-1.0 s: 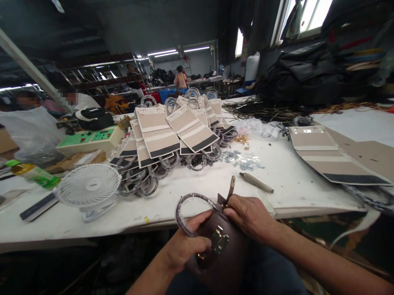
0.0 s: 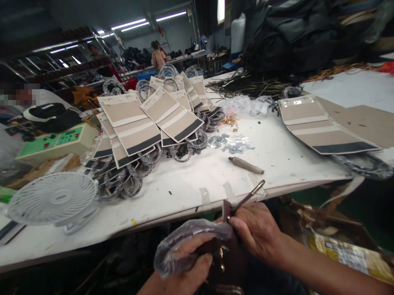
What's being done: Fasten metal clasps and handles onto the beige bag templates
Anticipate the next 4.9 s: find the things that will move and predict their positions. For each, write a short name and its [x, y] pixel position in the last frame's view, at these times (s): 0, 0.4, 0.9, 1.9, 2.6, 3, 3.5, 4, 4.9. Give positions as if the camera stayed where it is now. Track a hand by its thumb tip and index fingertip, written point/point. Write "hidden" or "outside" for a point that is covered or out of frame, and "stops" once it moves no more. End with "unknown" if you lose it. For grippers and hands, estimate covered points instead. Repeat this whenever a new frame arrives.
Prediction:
brown and beige bag panel with handles: [229, 269] [220, 262] [191, 234] [201, 212] [203, 226] [195, 230] [251, 254] [257, 252] [243, 218]
left hand: [209, 256]/[216, 237] [204, 245]/[213, 219] [171, 200]/[187, 188] [170, 194]/[166, 183] [169, 214]/[171, 198] [157, 223]/[162, 203] [135, 245]/[105, 217] [199, 276]/[206, 238] [213, 236]/[217, 228]
right hand: [234, 220]/[238, 234] [227, 214]/[239, 230] [212, 186]/[206, 200] [215, 175]/[218, 186] [224, 187]/[223, 195] [208, 238]/[214, 229] [219, 199]/[199, 158] [228, 217]/[201, 192] [205, 196]/[204, 194]

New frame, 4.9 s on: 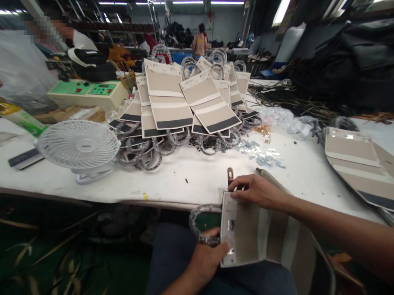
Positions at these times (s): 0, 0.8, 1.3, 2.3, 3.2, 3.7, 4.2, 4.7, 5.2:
brown and beige bag panel with handles: [277, 238] [288, 241] [289, 233] [278, 226] [285, 233] [289, 234] [287, 235] [284, 232] [284, 228]
gray hand tool: [271, 179] [289, 173] [304, 222] [233, 202] [254, 211] [253, 191] [248, 194] [250, 205] [241, 203]
left hand: [235, 243]/[234, 235] [230, 217]/[231, 219] [233, 218]/[231, 218] [230, 217]/[231, 218] [231, 219]/[231, 219] [222, 224]/[217, 218] [228, 212]/[230, 191] [223, 209]/[227, 191] [221, 212]/[227, 191]
right hand: [234, 198]/[230, 195] [285, 172]/[281, 164] [292, 188]/[290, 199] [224, 188]/[230, 208] [247, 196]/[250, 216] [256, 169]/[256, 186] [236, 188]/[236, 193] [234, 198]/[229, 195] [236, 196]/[230, 193]

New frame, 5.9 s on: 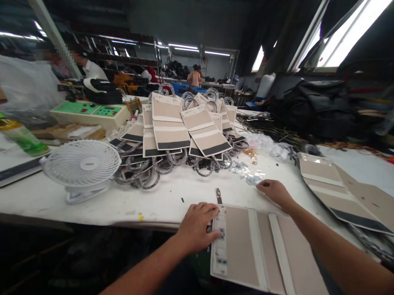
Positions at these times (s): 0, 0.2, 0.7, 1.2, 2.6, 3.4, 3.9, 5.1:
brown and beige bag panel with handles: [271, 250] [271, 251] [276, 266] [277, 263] [281, 261] [264, 241] [262, 241] [297, 258]
gray hand tool: [268, 188] [247, 198] [234, 205] [240, 201] [236, 209] [231, 198] [225, 192] [262, 218]
small silver metal plate: [257, 185] [232, 202] [222, 210] [226, 211] [223, 215] [223, 210] hidden [229, 212]
left hand: [221, 235]/[221, 211] [221, 237]/[221, 211] [222, 238]/[222, 211] [223, 218]/[222, 215] [223, 211]/[218, 213] [222, 210]/[218, 209] [224, 206]/[219, 206] [230, 208]/[228, 209]
right hand: [256, 186]/[257, 190] [238, 202]/[240, 206] [228, 212]/[230, 216] [230, 200]/[232, 205] [233, 194]/[232, 210] [229, 183]/[232, 201] [213, 187]/[220, 204] [252, 217]/[248, 206]

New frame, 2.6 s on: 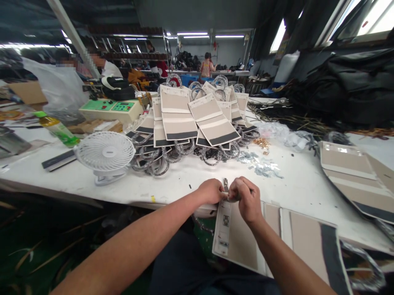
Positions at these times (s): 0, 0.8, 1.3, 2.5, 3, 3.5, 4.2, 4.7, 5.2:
brown and beige bag panel with handles: [278, 242] [278, 237] [277, 237] [272, 234] [325, 215] [383, 194] stops
beige bag panel with handles: [213, 119] [213, 119] [213, 119] [213, 119] [213, 119] [213, 119] [208, 174] [190, 193] [179, 247]
gray hand tool: [237, 194] [233, 183] [226, 178] [267, 205] [295, 183] [323, 161] [241, 172] [257, 210] [284, 274]
left hand: [227, 197]/[222, 199] [225, 197]/[222, 195] [228, 193]/[224, 193] [233, 193]/[231, 195] [244, 161]/[243, 153] [217, 135]/[212, 138] [190, 179]/[202, 176] [173, 144]/[182, 142] [217, 211]/[230, 210]
right hand: [235, 180]/[233, 195] [230, 170]/[234, 186] [215, 173]/[222, 189] [256, 204]/[252, 193] unknown

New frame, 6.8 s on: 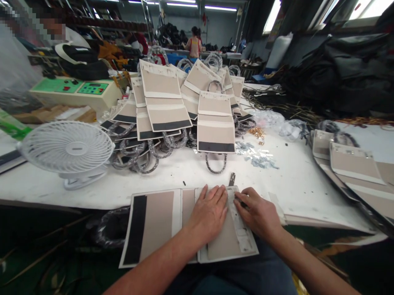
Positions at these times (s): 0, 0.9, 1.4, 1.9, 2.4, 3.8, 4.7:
beige bag panel with handles: [190, 225] [194, 218] [194, 204] [188, 191] [189, 220] [193, 235] [197, 225]
gray hand tool: [246, 206] [252, 193] [284, 168] [291, 175] [246, 186] [245, 189] [249, 190]
small silver metal plate: hidden hidden hidden [275, 165] [231, 192] stops
left hand: [228, 207]/[230, 191] [223, 206]/[229, 191] [221, 204]/[231, 189] [223, 203]/[229, 188] [225, 208]/[229, 191] [230, 199]/[234, 193] [231, 196]/[233, 193]
right hand: [237, 200]/[234, 195] [244, 190]/[240, 189] [279, 165]/[275, 167] [278, 164]/[274, 167] [235, 194]/[232, 195] [239, 195]/[234, 194] [252, 167]/[256, 183]

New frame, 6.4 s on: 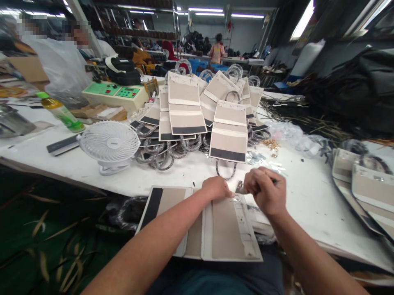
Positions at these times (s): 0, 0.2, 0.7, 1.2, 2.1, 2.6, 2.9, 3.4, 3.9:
gray hand tool: [257, 185] [245, 193] [249, 194] [253, 190] [271, 174] [275, 175] [280, 178] [277, 177] [295, 193]
left hand: [235, 198]/[226, 196] [235, 197]/[226, 197] [234, 196]/[229, 193] [238, 271]/[241, 215] [238, 261]/[241, 221] [236, 261]/[240, 222] [229, 256]/[239, 221] [226, 253]/[239, 221] [227, 254]/[239, 222]
right hand: [248, 175]/[249, 192] [242, 173]/[246, 190] [244, 175]/[247, 191] [246, 174]/[248, 191] [263, 173]/[264, 172] [269, 178]/[268, 173] [273, 180]/[270, 178] [270, 179]/[269, 177] [276, 174]/[277, 174]

